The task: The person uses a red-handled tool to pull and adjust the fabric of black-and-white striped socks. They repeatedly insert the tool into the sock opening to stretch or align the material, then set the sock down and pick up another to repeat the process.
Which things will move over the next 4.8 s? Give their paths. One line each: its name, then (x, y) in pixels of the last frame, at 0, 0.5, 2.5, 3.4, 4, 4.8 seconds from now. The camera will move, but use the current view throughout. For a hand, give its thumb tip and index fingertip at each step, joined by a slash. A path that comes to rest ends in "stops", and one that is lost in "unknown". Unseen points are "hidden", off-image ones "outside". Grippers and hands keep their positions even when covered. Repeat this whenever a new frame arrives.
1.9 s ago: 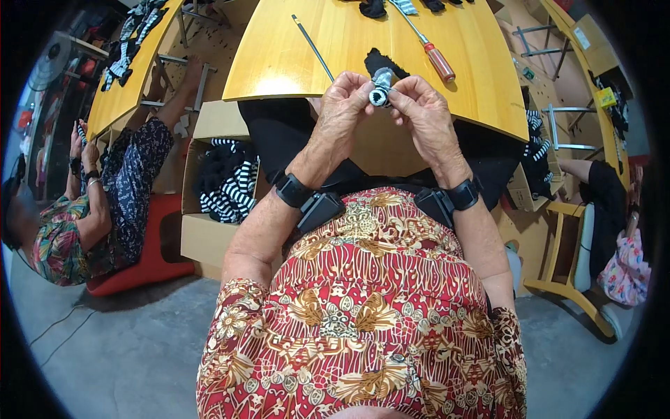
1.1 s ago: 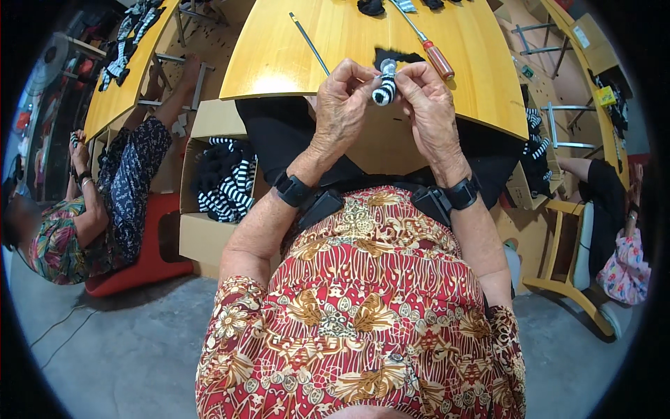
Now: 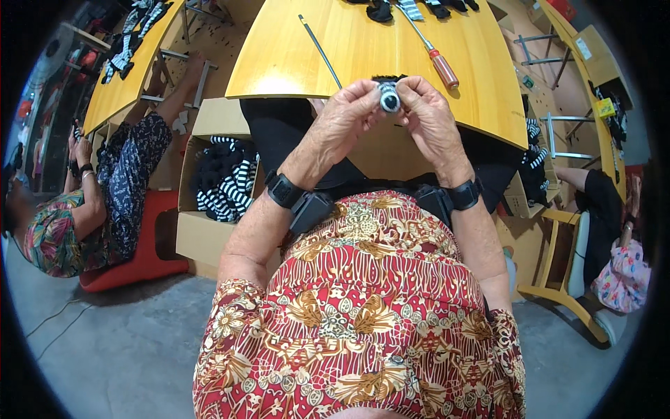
black-and-white striped sock: (388, 94) (386, 84) (412, 106) (396, 103) (396, 98) (388, 105)
left hand: (377, 91)/(383, 92) (380, 88)/(381, 89) (391, 98)/(397, 93) (376, 95)/(378, 93) (385, 96)/(381, 89) (382, 97)/(378, 93)
right hand: (401, 86)/(399, 88) (397, 84)/(395, 85) (423, 117)/(418, 107) (409, 109)/(407, 113) (413, 103)/(412, 105) (399, 104)/(402, 111)

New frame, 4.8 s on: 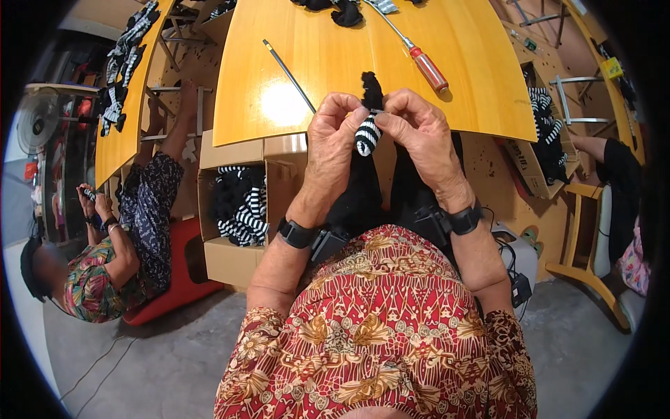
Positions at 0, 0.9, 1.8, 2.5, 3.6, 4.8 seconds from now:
left hand: (363, 109)/(358, 105) (364, 104)/(355, 94) (364, 109)/(360, 88) (376, 117)/(365, 88) (375, 103)/(370, 85) (360, 111)/(361, 106)

